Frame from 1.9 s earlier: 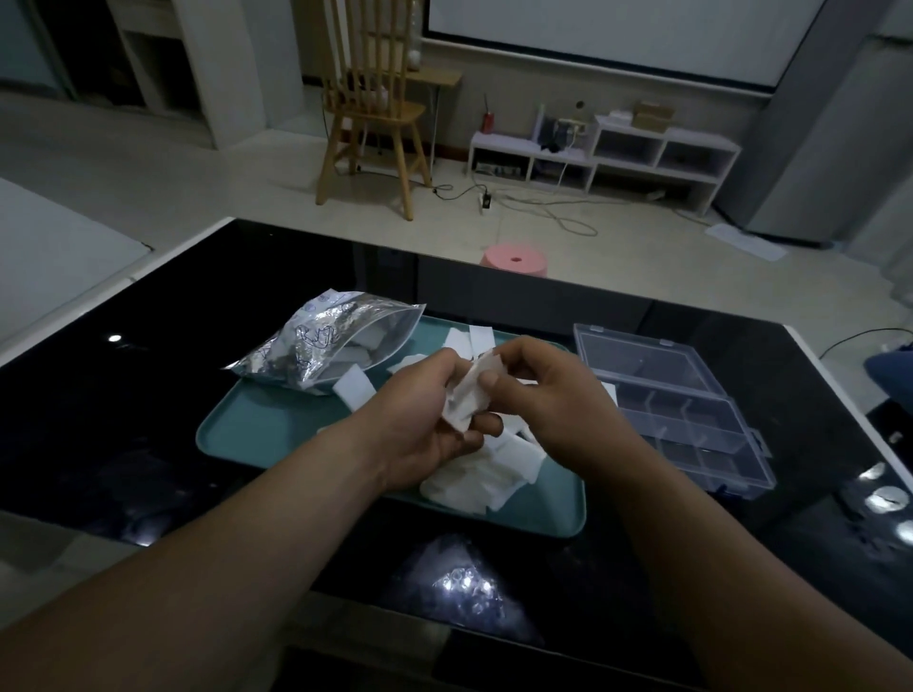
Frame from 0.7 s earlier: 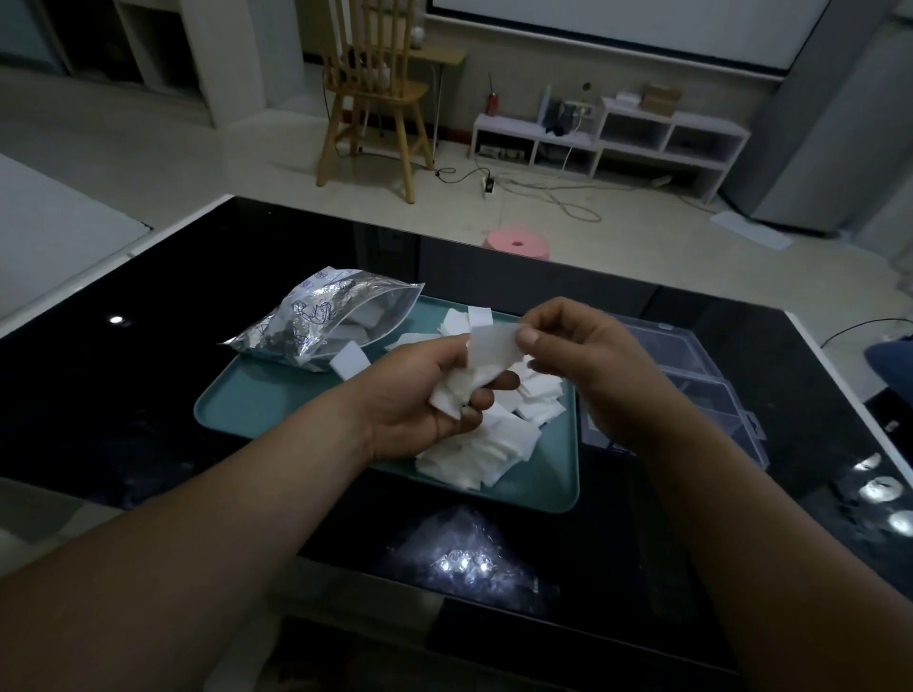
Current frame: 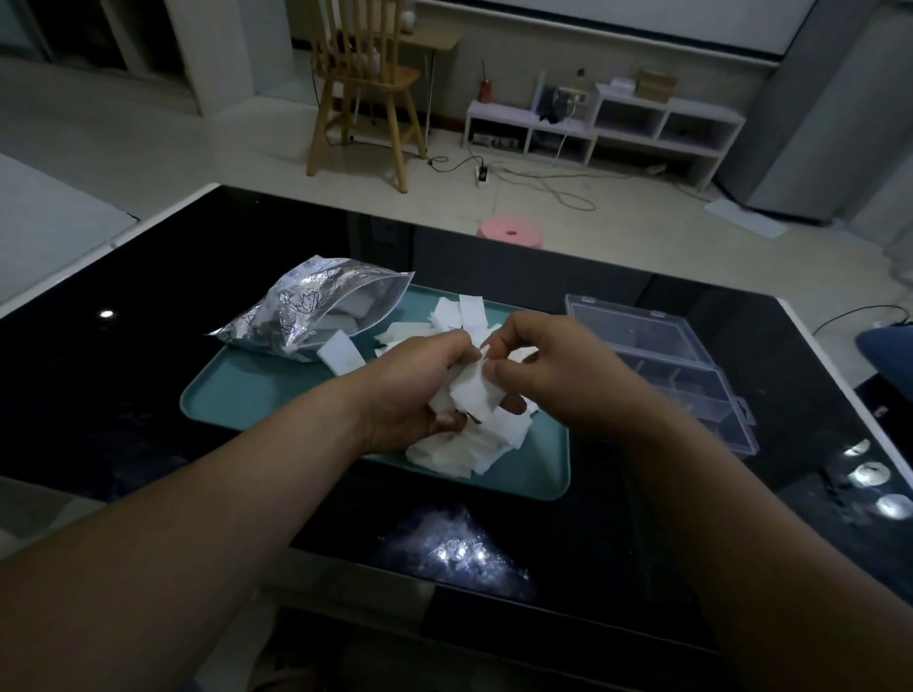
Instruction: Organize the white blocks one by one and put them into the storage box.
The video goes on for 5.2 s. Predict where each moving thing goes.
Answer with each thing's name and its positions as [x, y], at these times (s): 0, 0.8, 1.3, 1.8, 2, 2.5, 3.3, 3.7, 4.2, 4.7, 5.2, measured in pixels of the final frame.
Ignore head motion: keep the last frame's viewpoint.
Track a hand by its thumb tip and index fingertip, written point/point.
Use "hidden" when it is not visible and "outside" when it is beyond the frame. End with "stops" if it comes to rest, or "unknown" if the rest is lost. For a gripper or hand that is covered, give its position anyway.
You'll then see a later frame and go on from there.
stack of white blocks: [471, 388] [457, 382] [431, 375] [468, 387] [470, 364] [464, 387] [411, 347] [420, 349] [461, 362] [495, 384] [497, 382]
left hand: [475, 356]/[499, 371] [492, 334]/[511, 346] [466, 347]/[466, 352] [491, 322]/[510, 358] [465, 309]/[498, 340] [495, 329]/[523, 357] [440, 307]/[438, 314] [450, 315]/[441, 318] [478, 319]/[499, 336] [508, 329]/[542, 355] [497, 328]/[541, 357]
right hand: [492, 365]/[495, 364] [489, 335]/[502, 321] [506, 444]/[502, 415] [531, 342]/[537, 340] [490, 363]/[502, 365] [463, 402]/[489, 380] [457, 411]/[459, 396] [508, 349]/[509, 355] [481, 372]/[490, 370] [494, 405]/[527, 371] [495, 410]/[528, 373]

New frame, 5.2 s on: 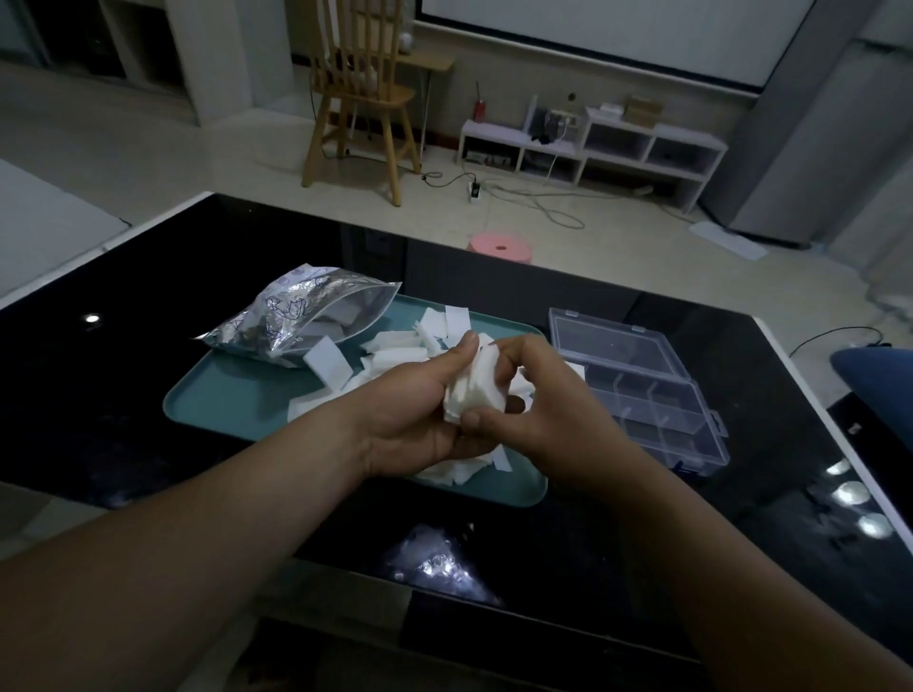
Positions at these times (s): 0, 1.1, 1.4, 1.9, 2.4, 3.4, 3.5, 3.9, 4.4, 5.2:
stack of white blocks: [474, 388] [475, 399] [470, 404] [474, 398] [487, 379] [613, 371] [611, 373] [613, 385] [609, 385] [602, 386]
left hand: [475, 336]/[517, 365] [481, 344]/[524, 377] [477, 346]/[513, 377] [475, 340]/[532, 379] [488, 371]/[522, 362] [584, 379]/[592, 370] [584, 382]/[591, 370] [600, 388]/[598, 385] [538, 364]/[559, 349] [411, 366]/[399, 356]
right hand: [471, 415]/[504, 380] [456, 438]/[490, 391] [450, 444]/[483, 398] [457, 439]/[489, 397] [485, 386]/[499, 378] [622, 373]/[630, 363] [620, 377]/[627, 368] [622, 385]/[622, 383] [571, 342]/[570, 358] [443, 347]/[443, 335]

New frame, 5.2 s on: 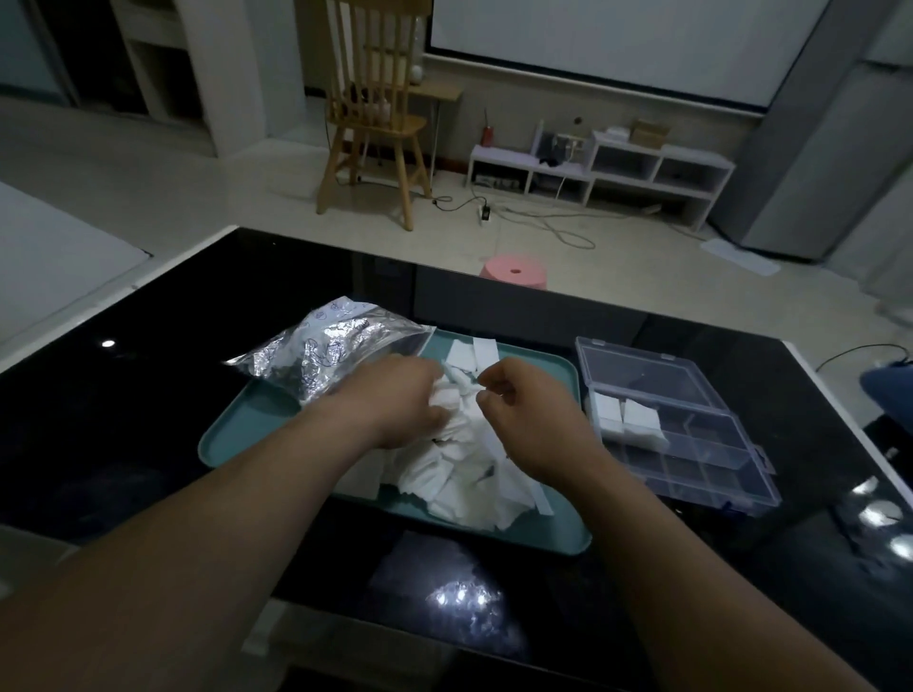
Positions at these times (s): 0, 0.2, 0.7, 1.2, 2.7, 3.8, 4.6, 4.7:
stack of white blocks: [444, 398] [456, 401] [463, 344] [503, 361] [474, 394] [489, 409] [479, 427] [480, 407]
left hand: [448, 406]/[435, 394] [442, 393]/[426, 407] [442, 326]/[446, 345] [502, 354]/[500, 331] [500, 352]/[510, 356] [511, 349]/[535, 376] [515, 397]/[510, 396] [512, 386]/[509, 388]
right hand: [482, 387]/[481, 373] [489, 380]/[486, 369] [507, 361]/[509, 344] [506, 371]/[502, 374] [493, 394]/[502, 396] [480, 429]/[502, 401] [536, 466]/[534, 469] [542, 444]/[534, 443]

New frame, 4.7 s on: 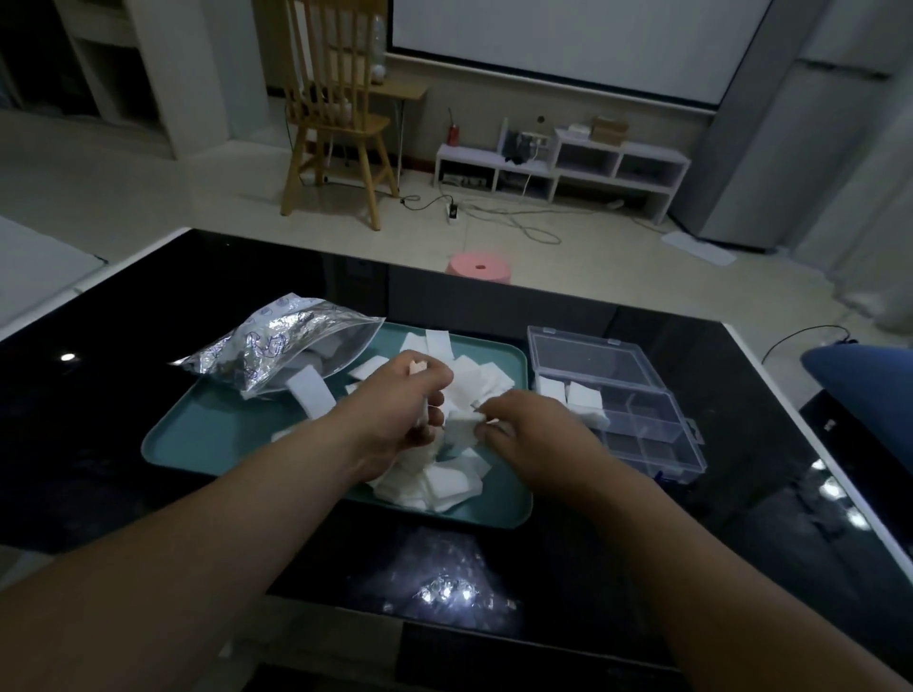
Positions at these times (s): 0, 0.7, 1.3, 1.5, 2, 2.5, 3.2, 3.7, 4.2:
stack of white blocks: [419, 391] [435, 384] [481, 403] [495, 407] [568, 398] [635, 380] [642, 392] [634, 406] [609, 406]
left hand: [451, 370]/[449, 373] [453, 366]/[454, 367] [486, 339]/[516, 383] [497, 332]/[526, 383] [535, 385]/[569, 385] [594, 381]/[596, 354] [597, 409]/[585, 410] [608, 421]/[614, 397] [570, 368]/[571, 363]
right hand: [481, 424]/[477, 424] [485, 397]/[469, 392] [446, 435]/[481, 395] [452, 442]/[490, 396] [540, 395]/[552, 391] [609, 386]/[621, 383] [640, 399]/[646, 397] [636, 397]/[633, 395] [601, 362]/[593, 365]

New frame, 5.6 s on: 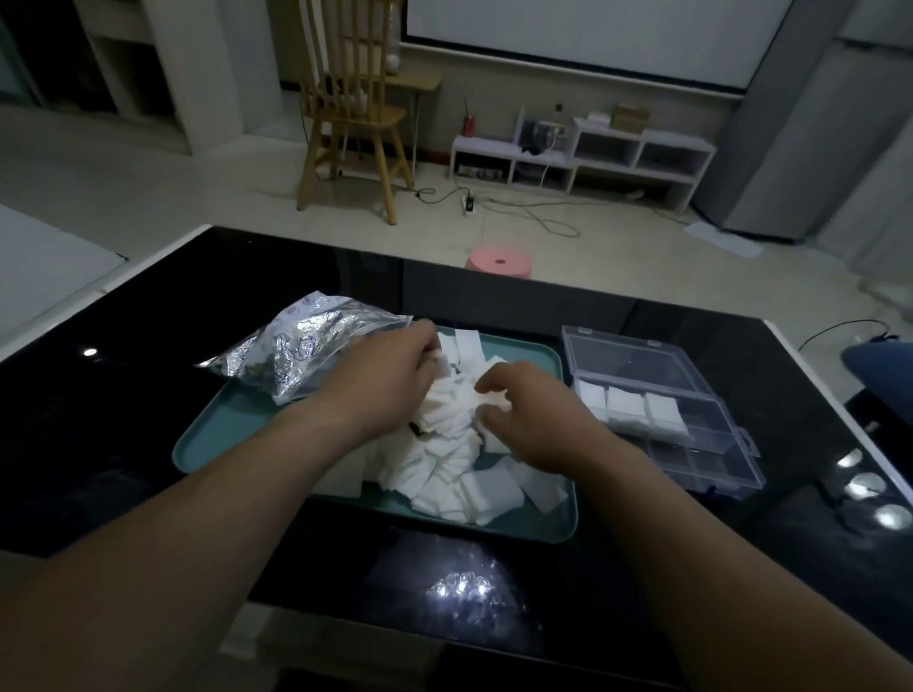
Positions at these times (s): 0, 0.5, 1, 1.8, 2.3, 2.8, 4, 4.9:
stack of white blocks: [435, 364] [466, 368] [451, 375] [458, 379] [458, 380] [461, 380] [466, 385] [422, 379]
left hand: [433, 355]/[431, 356] [480, 338]/[486, 328] [440, 351]/[463, 341] [445, 377]/[460, 348] [446, 358]/[451, 352] [465, 368]/[460, 357] [470, 357]/[487, 359] [443, 351]/[440, 352]
right hand: [477, 404]/[475, 383] [482, 374]/[480, 389] [469, 395]/[483, 401] [487, 378]/[499, 410] [499, 379]/[501, 408] [501, 376]/[501, 407] [485, 385]/[506, 405] [518, 416]/[512, 392]

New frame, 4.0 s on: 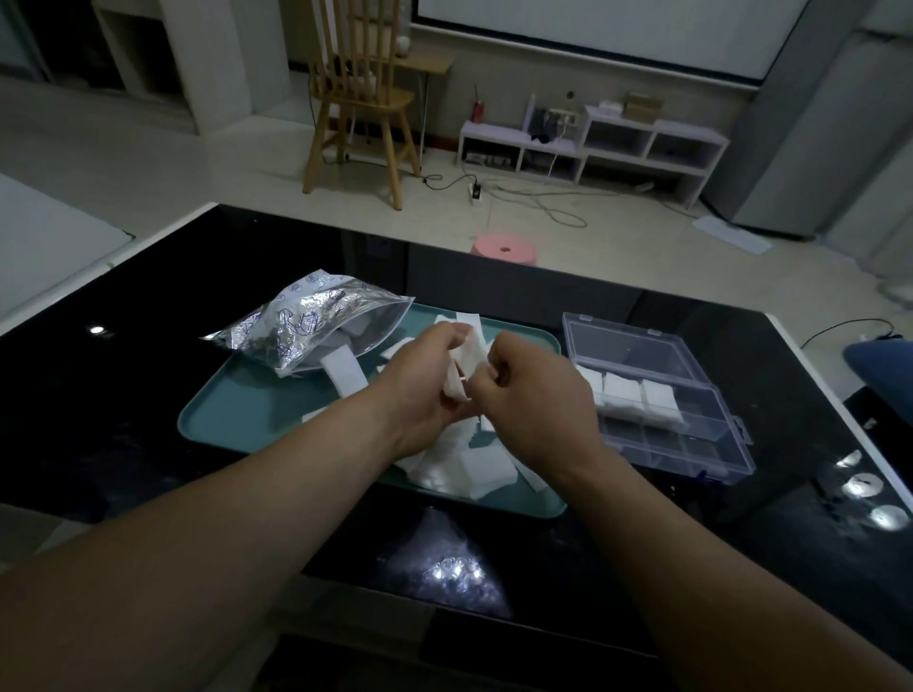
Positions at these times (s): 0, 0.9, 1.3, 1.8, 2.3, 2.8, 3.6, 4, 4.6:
stack of white blocks: [464, 364] [421, 357] [426, 372] [452, 383] [401, 373] [420, 395] [481, 392] [449, 391] [462, 402]
left hand: [468, 336]/[485, 340] [443, 331]/[440, 332] [452, 346]/[451, 345] [483, 318]/[507, 365] [436, 349]/[428, 352] [456, 371]/[451, 373] [506, 363]/[492, 365] [475, 366]/[464, 355] [476, 379]/[473, 370]
right hand: [482, 364]/[502, 384] [515, 397]/[510, 374] [501, 407]/[501, 399] [467, 368]/[464, 372] [498, 472]/[479, 440] [500, 475]/[493, 441] [497, 394]/[489, 382] [503, 388]/[499, 386] [512, 396]/[506, 413]

